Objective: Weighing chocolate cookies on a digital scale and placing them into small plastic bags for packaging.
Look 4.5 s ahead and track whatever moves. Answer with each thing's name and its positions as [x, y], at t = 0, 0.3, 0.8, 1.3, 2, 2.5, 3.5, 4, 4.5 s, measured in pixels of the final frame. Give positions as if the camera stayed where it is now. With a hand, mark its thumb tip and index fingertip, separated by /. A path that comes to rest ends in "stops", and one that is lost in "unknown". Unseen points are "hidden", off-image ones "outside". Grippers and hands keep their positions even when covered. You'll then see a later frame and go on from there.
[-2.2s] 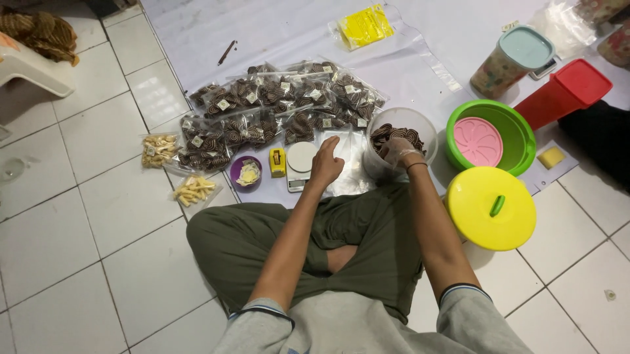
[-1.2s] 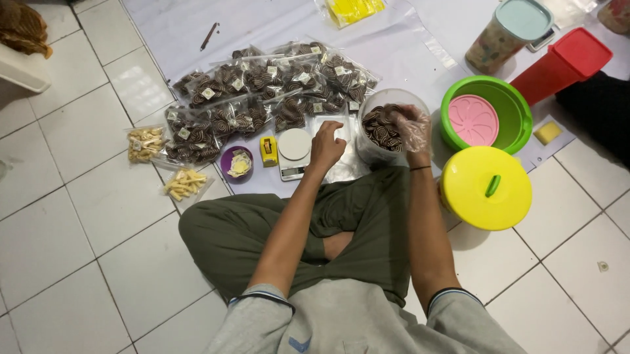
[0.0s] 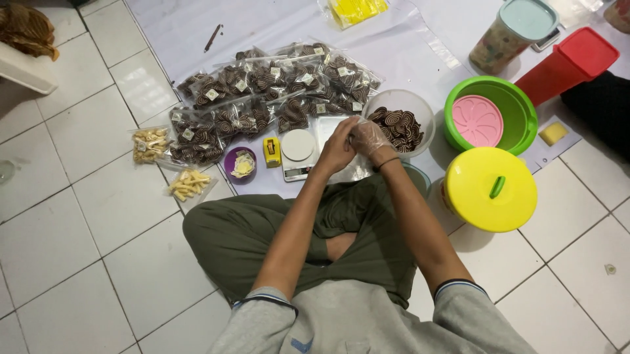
handful of chocolate swirl cookies: [352, 141] [352, 148] [351, 160] [350, 163] [350, 159] hidden hidden hidden hidden
handful of chocolate swirl cookies: hidden hidden hidden hidden hidden hidden [378, 130] [385, 119] [355, 126]
left hand: [351, 148]/[359, 119] [345, 142]/[349, 127] [334, 146]/[347, 133] [339, 145]/[350, 134] [342, 133]/[348, 124] [341, 135]/[345, 126] [342, 137]/[349, 124] [343, 138]/[349, 126] [338, 138]/[341, 127]
right hand: [352, 134]/[350, 132] [351, 143]/[352, 141] [360, 153]/[363, 152] [394, 133]/[393, 130] [379, 143]/[373, 132] [373, 146]/[369, 132] [375, 141]/[374, 132] [377, 123]/[384, 117] [355, 129]/[359, 123]

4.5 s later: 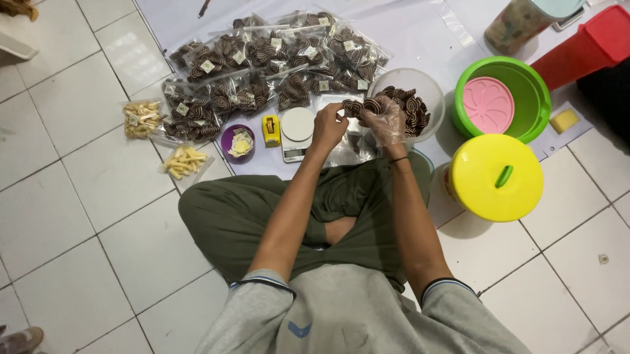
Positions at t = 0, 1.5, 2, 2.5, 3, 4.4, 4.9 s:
small clear plastic bag: [354, 141] [342, 138] [337, 138] [336, 139] [336, 136] stops
handful of chocolate swirl cookies: [361, 107] [341, 130] [338, 130] [338, 131] [336, 129] hidden hidden
handful of chocolate swirl cookies: hidden hidden hidden hidden [369, 96] [333, 119] [327, 122]
left hand: [342, 119]/[346, 107] [327, 120]/[332, 108] [326, 123]/[331, 111] [326, 124]/[330, 112] [325, 122]/[330, 108] [324, 121]/[327, 107] [320, 120]/[324, 105]
right hand: [361, 111]/[366, 104] [366, 133]/[371, 128] [363, 116]/[364, 112] [365, 112]/[362, 104] [369, 94]/[371, 97] [344, 106]/[336, 100] [339, 139]/[334, 108]

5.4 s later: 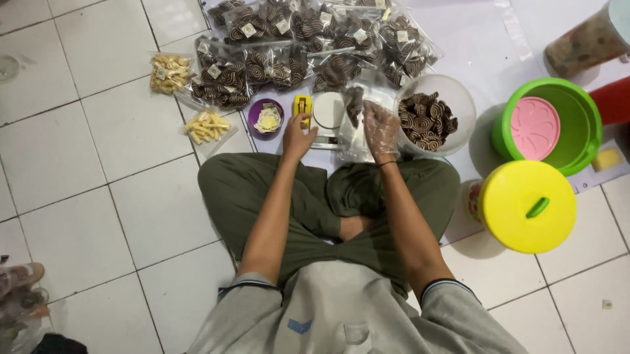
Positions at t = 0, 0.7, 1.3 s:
small clear plastic bag: [356, 113] [367, 82] [363, 85]
left hand: [318, 130]/[311, 116] [353, 116]/[354, 100] [344, 127]/[346, 115]
right hand: [369, 104]/[367, 101] [376, 89]/[378, 82] [372, 90]/[374, 81]

